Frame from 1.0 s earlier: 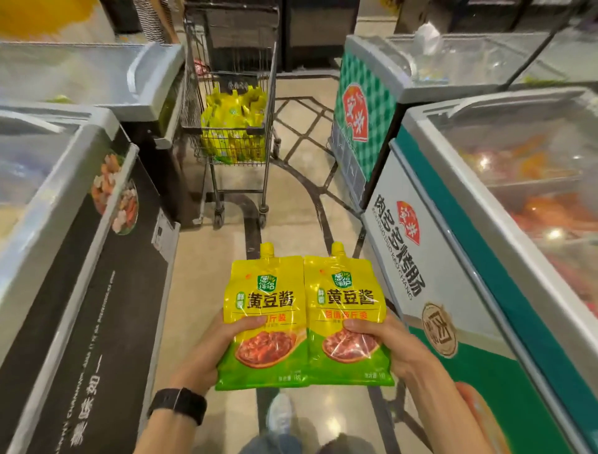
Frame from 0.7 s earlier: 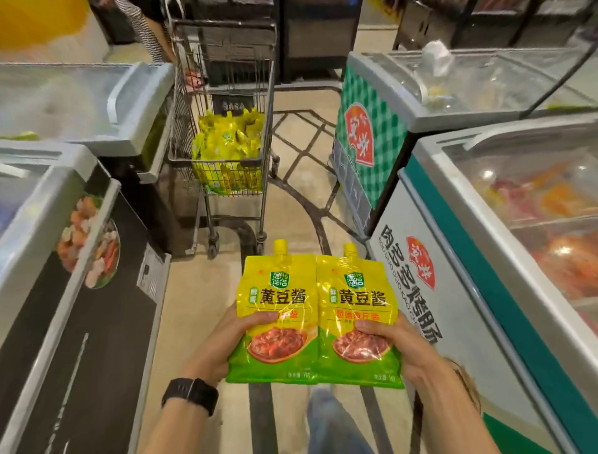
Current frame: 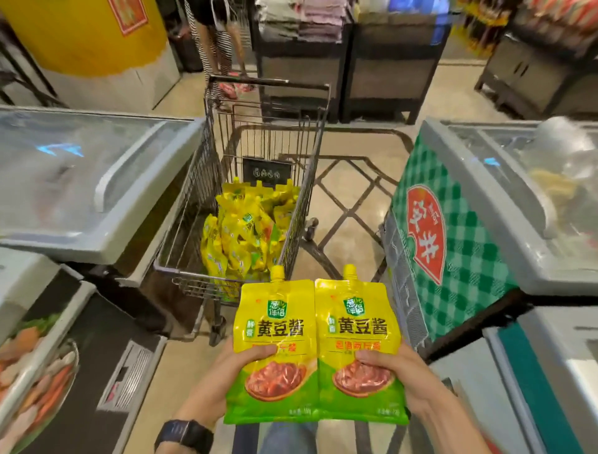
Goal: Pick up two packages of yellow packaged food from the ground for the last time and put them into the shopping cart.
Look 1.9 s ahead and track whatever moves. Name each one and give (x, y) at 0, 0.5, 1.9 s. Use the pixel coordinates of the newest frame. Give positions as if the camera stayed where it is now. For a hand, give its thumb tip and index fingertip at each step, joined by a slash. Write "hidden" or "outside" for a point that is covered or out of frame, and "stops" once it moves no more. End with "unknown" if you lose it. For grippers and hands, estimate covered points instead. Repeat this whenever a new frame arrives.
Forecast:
yellow soybean paste pouch: (274, 350) (250, 227) (224, 221)
yellow soybean paste pouch: (358, 349) (311, 195) (233, 188)
left hand: (278, 362)/(273, 334) (252, 219)/(240, 220) (230, 226)/(219, 221)
right hand: (355, 374)/(353, 336) (310, 192)/(316, 188) (245, 188)/(239, 188)

